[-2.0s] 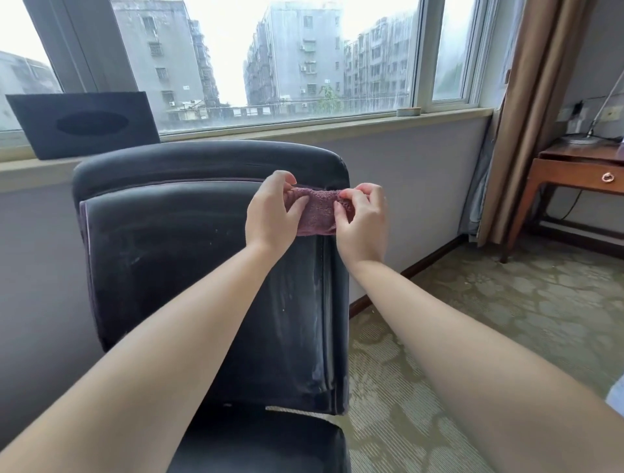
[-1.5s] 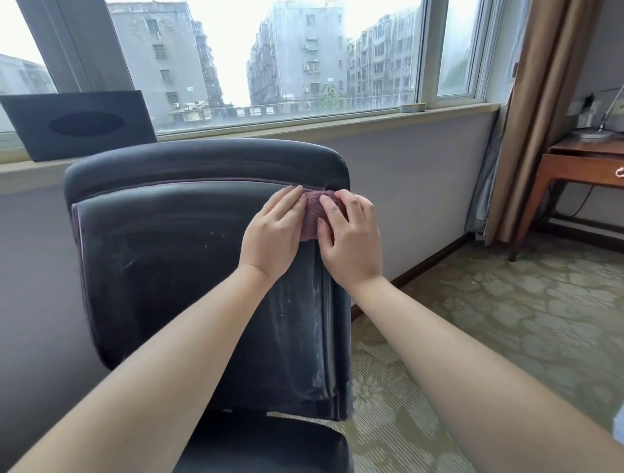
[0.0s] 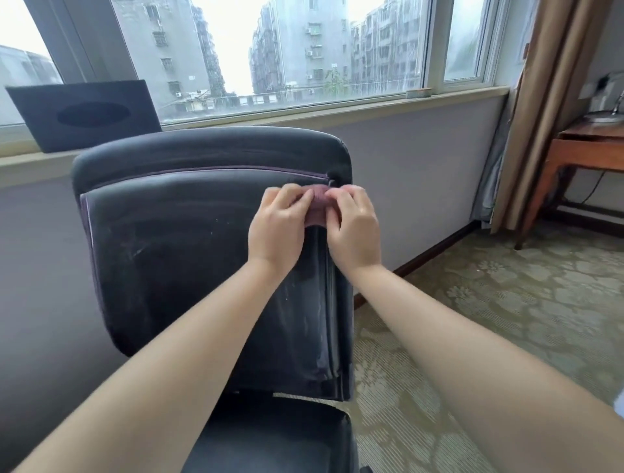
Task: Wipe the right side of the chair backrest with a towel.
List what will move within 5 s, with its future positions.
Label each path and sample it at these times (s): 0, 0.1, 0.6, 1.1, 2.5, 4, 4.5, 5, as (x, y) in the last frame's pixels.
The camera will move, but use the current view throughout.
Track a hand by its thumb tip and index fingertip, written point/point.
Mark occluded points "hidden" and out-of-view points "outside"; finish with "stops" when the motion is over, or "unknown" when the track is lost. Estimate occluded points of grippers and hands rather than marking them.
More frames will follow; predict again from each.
small mauve towel: (318, 206) (318, 201) (313, 288) (317, 259) (325, 307) (330, 357) (331, 379) (332, 390)
left hand: (304, 207)/(308, 194) (305, 199)/(310, 188) (304, 287)/(309, 287) (305, 259)/(312, 252) (315, 311)/(317, 307) (320, 360)/(323, 357) (325, 385)/(323, 383) (321, 394)/(321, 391)
right hand: (332, 205)/(327, 197) (332, 200)/(329, 191) (328, 287)/(320, 284) (331, 268)/(328, 256) (346, 308)/(337, 299) (347, 359)/(340, 348) (346, 373)/(338, 370) (345, 398)/(333, 389)

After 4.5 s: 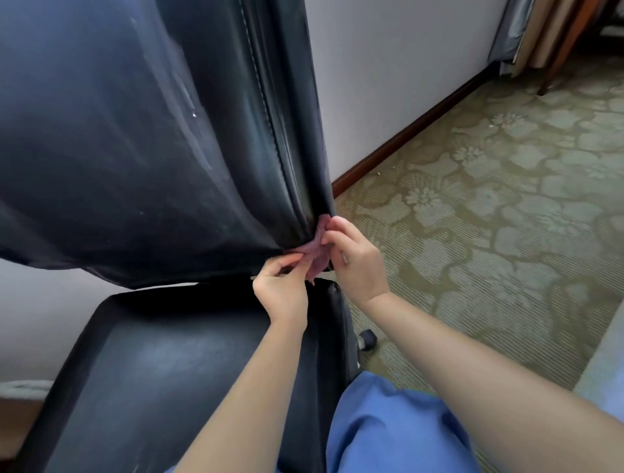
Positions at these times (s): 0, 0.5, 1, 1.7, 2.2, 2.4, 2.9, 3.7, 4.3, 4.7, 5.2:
small mauve towel: (316, 250) (322, 264) (322, 250) (323, 264) (320, 246) (313, 237) (293, 158) outside outside outside outside
left hand: (309, 258)/(304, 257) (308, 271)/(307, 267) (307, 262)/(302, 254) (302, 264)/(306, 259) (313, 258)/(308, 254) (302, 246)/(293, 245) (252, 130)/(238, 123) outside outside outside outside
right hand: (335, 239)/(324, 238) (339, 271)/(324, 264) (325, 252)/(328, 238) (321, 274)/(325, 272) (329, 238)/(315, 236) (335, 221)/(322, 207) (306, 122)/(322, 98) unknown

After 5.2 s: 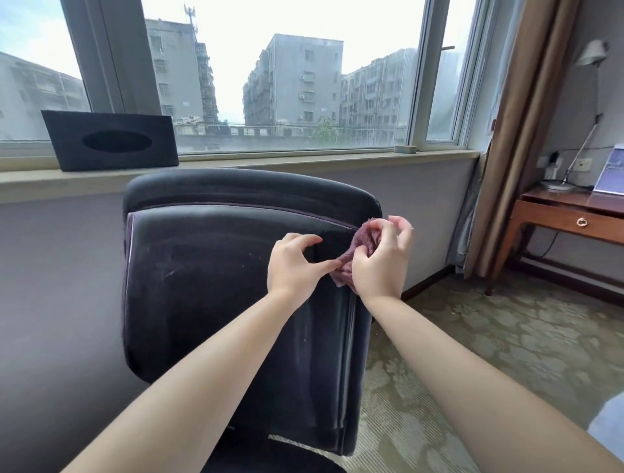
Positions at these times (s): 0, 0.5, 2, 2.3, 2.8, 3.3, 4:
small mauve towel: (357, 252) (369, 246) (329, 225) (316, 221) (320, 224) (313, 226) hidden
left hand: (340, 259)/(322, 238) (358, 282)/(330, 227) (339, 291)/(307, 243) (313, 303)/(294, 243) (307, 285)/(274, 222) (300, 290)/(271, 222) (279, 276)/(251, 215)
right hand: (367, 245)/(369, 226) (372, 245)/(361, 226) (333, 213)/(329, 213) (324, 220)/(324, 221) (331, 217)/(325, 213) (325, 244)/(324, 235) (269, 215)/(271, 212)

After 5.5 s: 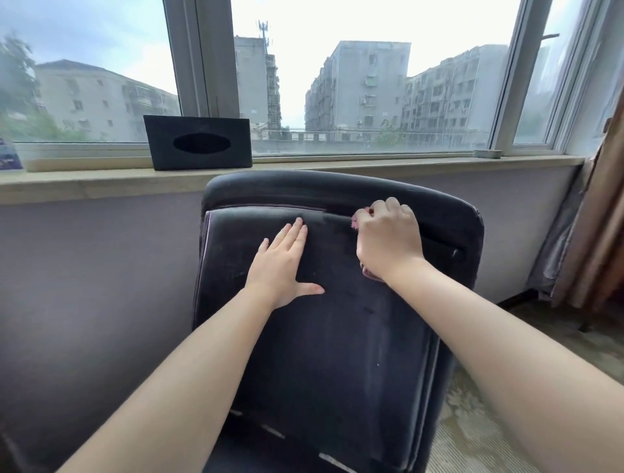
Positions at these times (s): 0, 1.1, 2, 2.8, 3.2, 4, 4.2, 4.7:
small mauve towel: (359, 232) (340, 224) (297, 218) (272, 210) (274, 213) (246, 211) (252, 212) (259, 212)
left hand: (326, 285)/(302, 219) (304, 288)/(288, 217) (299, 288)/(272, 217) (276, 275)/(249, 217) (273, 276)/(251, 215) (257, 273)/(237, 218) (260, 274)/(241, 219) (253, 273)/(238, 218)
right hand: (372, 242)/(366, 223) (346, 248)/(336, 213) (290, 199)/(282, 197) (278, 204)/(270, 204) (280, 212)/(266, 204) (249, 204)/(245, 204) (252, 206)/(245, 204) (263, 206)/(257, 206)

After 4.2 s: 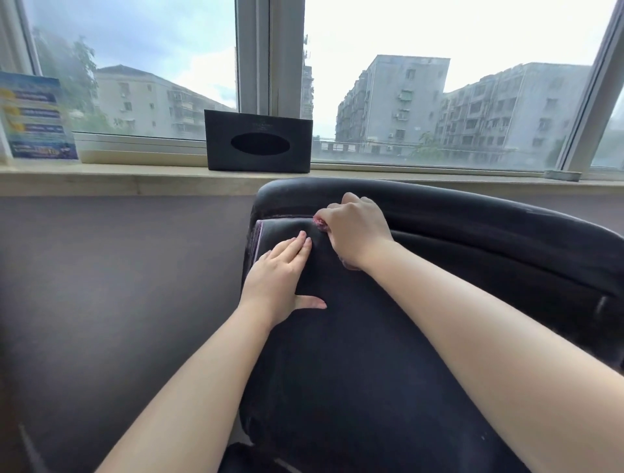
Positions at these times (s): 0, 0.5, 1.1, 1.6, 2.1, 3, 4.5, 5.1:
small mauve towel: (325, 225) (333, 226) (322, 234) (312, 231) (271, 233) (287, 235) (597, 326) outside
left hand: (329, 301)/(309, 232) (321, 299)/(306, 231) (310, 300)/(299, 233) (300, 302)/(272, 260) (286, 302)/(269, 264) (265, 284)/(265, 266) (481, 319)/(482, 267) outside
right hand: (327, 218)/(316, 215) (340, 219)/(329, 218) (315, 219)/(303, 217) (311, 217)/(300, 219) (262, 217)/(254, 216) (275, 220)/(270, 221) (608, 313)/(599, 287) outside

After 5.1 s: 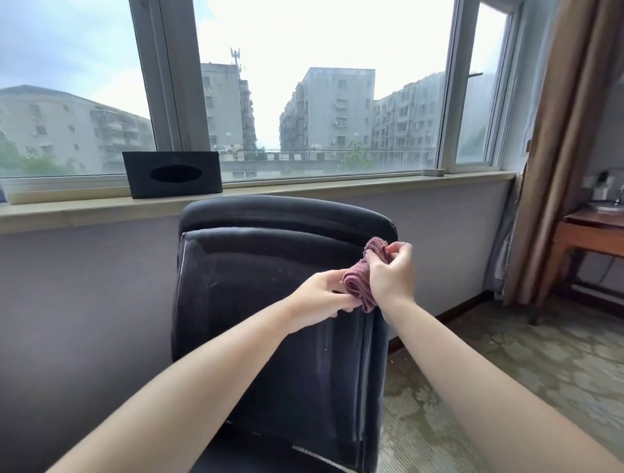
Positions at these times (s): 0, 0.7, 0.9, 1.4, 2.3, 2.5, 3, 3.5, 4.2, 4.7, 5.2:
small mauve towel: (364, 276) (362, 273) (361, 271) (357, 280) (347, 257) (347, 256) (349, 259) (345, 256) (257, 238) (204, 238) (186, 239)
left hand: (361, 300)/(375, 280) (337, 253)/(349, 260) (330, 249)/(348, 253) (346, 252)/(356, 259) (333, 228)/(332, 228) (332, 229)/(330, 231) (338, 231)/(334, 232) (313, 223)/(313, 217) (196, 254)/(201, 240) (162, 267)/(162, 252) (159, 271)/(158, 250)
right hand: (371, 247)/(384, 249) (365, 258)/(363, 283) (372, 256)/(370, 277) (349, 264)/(355, 267) (364, 248)/(368, 233) (357, 257)/(350, 245) (377, 246)/(373, 235) (334, 270)/(333, 250) (244, 248)/(236, 223) (191, 248)/(183, 226) (173, 246)/(164, 228)

